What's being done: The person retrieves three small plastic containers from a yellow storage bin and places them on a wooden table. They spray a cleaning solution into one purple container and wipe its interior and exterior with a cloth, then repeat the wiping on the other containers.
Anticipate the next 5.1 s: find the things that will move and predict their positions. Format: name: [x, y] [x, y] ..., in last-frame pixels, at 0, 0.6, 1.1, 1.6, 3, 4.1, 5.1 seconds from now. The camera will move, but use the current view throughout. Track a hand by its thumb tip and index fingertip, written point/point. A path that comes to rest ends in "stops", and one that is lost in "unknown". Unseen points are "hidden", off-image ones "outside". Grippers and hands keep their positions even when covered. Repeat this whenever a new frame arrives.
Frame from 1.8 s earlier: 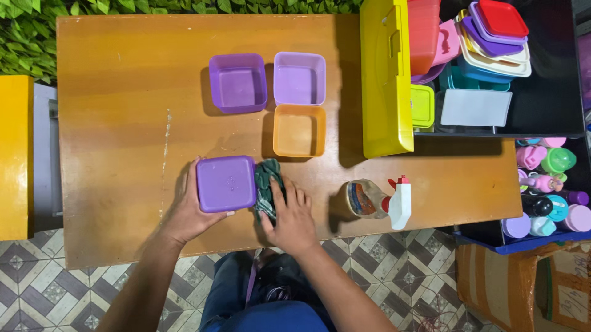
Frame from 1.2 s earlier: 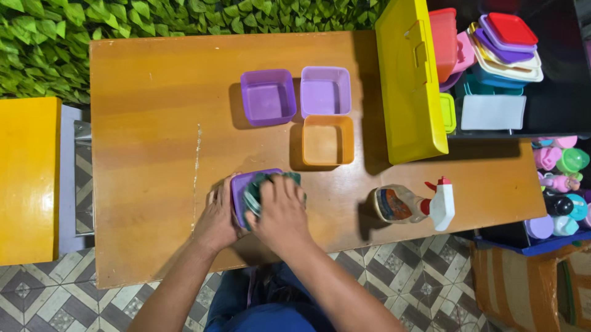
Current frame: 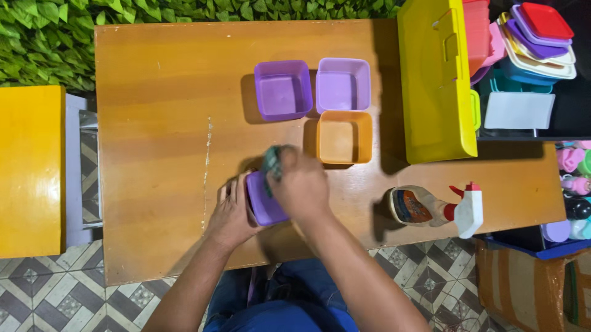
green checkered cloth: [275, 165] [271, 179] [283, 190] [287, 211] [259, 181] [270, 199] [290, 199]
left hand: [268, 223]/[250, 177] [266, 224]/[241, 168] [266, 222]/[247, 170] [267, 219]/[246, 171] [261, 219]/[247, 183] [257, 219]/[247, 172] [267, 220]/[247, 172]
right hand: [261, 183]/[270, 166] [261, 199]/[265, 173] [270, 210]/[280, 181] [278, 227]/[293, 204] [244, 195]/[256, 182] [260, 218]/[268, 194] [279, 212]/[292, 191]

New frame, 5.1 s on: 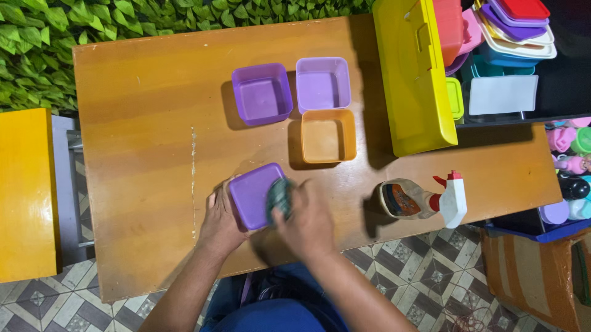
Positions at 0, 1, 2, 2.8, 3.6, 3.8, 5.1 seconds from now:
purple square plastic container: [260, 196] [260, 193] [253, 192] [268, 214] [242, 215] [238, 217] [264, 197]
green checkered cloth: [281, 199] [279, 180] [251, 206] [307, 210] [271, 197] [267, 198] [252, 212]
left hand: [262, 221]/[238, 175] [267, 221]/[237, 174] [247, 216]/[230, 177] [255, 215]/[255, 204] [217, 219]/[245, 201] [215, 218]/[243, 201] [255, 224]/[255, 193]
right hand: [270, 213]/[281, 191] [274, 187]/[286, 164] [245, 227]/[243, 199] [313, 189]/[310, 185] [261, 198]/[286, 170] [260, 205]/[280, 172] [246, 228]/[241, 200]

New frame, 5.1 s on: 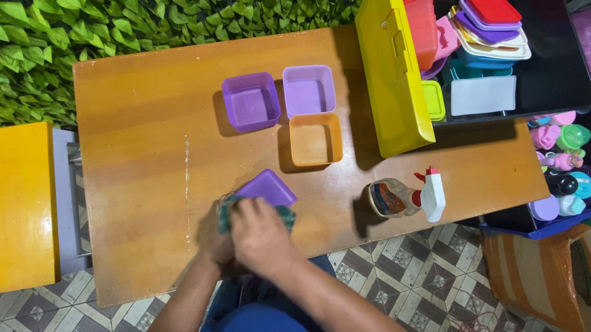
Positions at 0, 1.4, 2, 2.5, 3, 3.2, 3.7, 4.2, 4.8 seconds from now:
green checkered cloth: [248, 212] [284, 188] [259, 205] [300, 219] [311, 206] [305, 212] [260, 196] [250, 203] [272, 171]
left hand: [253, 226]/[252, 196] [258, 227]/[240, 192] [257, 225]/[243, 190] [271, 232]/[242, 188] [262, 236]/[219, 184] [265, 228]/[229, 186] [267, 223]/[228, 189] [267, 224]/[251, 191] [266, 222]/[232, 190]
right hand: [241, 228]/[237, 201] [274, 208]/[282, 183] [259, 218]/[254, 192] [290, 215]/[294, 187] [284, 213]/[285, 182] [277, 222]/[277, 186] [256, 216]/[262, 183] [245, 219]/[242, 197] [263, 191]/[266, 171]

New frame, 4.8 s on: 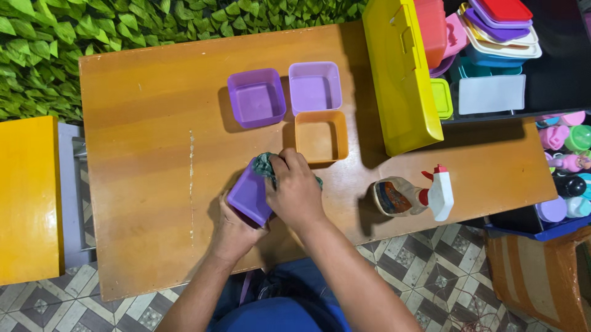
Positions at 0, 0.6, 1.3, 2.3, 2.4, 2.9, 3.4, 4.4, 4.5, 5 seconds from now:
green checkered cloth: [272, 169] [250, 207] [265, 180] [257, 188] [282, 166] [291, 185] [277, 208] [263, 200] [254, 202] [282, 172]
left hand: [267, 220]/[232, 188] [270, 225]/[260, 192] [269, 220]/[240, 179] [265, 219]/[238, 181] [264, 216]/[235, 180] [266, 224]/[226, 187] [266, 229]/[231, 183] [267, 222]/[235, 180] [264, 221]/[239, 180] [266, 222]/[239, 183]
right hand: [263, 189]/[266, 169] [247, 223]/[239, 204] [261, 192]/[255, 177] [259, 205]/[251, 188] [285, 177]/[288, 159] [282, 194]/[292, 170] [273, 226]/[270, 196] [257, 215]/[251, 193] [258, 211]/[253, 193] [276, 189]/[277, 168]

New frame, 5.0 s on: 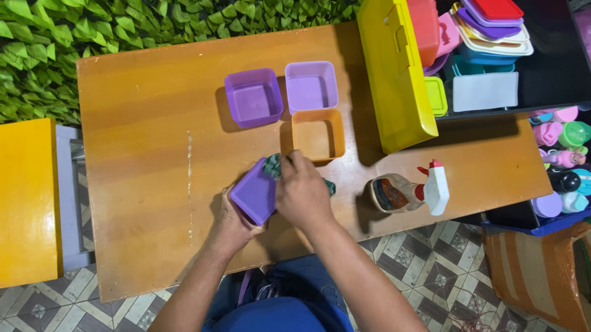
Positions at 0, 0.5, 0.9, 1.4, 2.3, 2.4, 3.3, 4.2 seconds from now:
green checkered cloth: [279, 170] [276, 174] [306, 166] [282, 185] [239, 195] [267, 163] [267, 206] [287, 171]
right hand: [273, 186]/[273, 166] [275, 195]/[273, 170] [308, 174]/[307, 156] [280, 197]/[286, 173] [244, 200]/[240, 182] [258, 184]/[257, 169] [263, 210]/[258, 192] [286, 187]/[284, 166]

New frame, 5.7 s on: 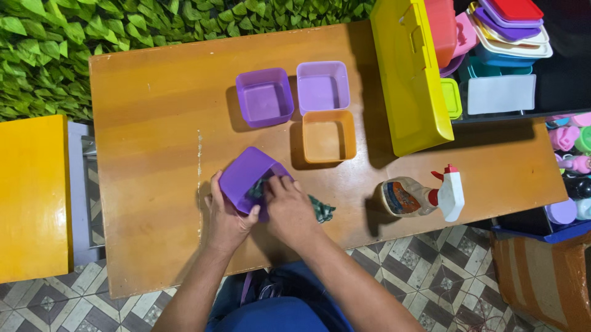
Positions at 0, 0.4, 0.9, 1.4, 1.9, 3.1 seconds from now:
purple square plastic container: [254, 182] [257, 180] [259, 190] [253, 186] [255, 186] [259, 194]
green checkered cloth: [272, 195] [262, 200] [253, 232] [250, 234] [255, 229] [255, 244]
left hand: [263, 208]/[223, 171] [265, 202]/[225, 169] [249, 189]/[231, 160] [241, 197]/[227, 172] [237, 189]/[227, 172] [254, 202]/[229, 166]
right hand: [269, 215]/[263, 195] [265, 216]/[259, 203] [260, 242]/[246, 202] [256, 235]/[243, 208] [258, 239]/[252, 216] [254, 241]/[244, 218]

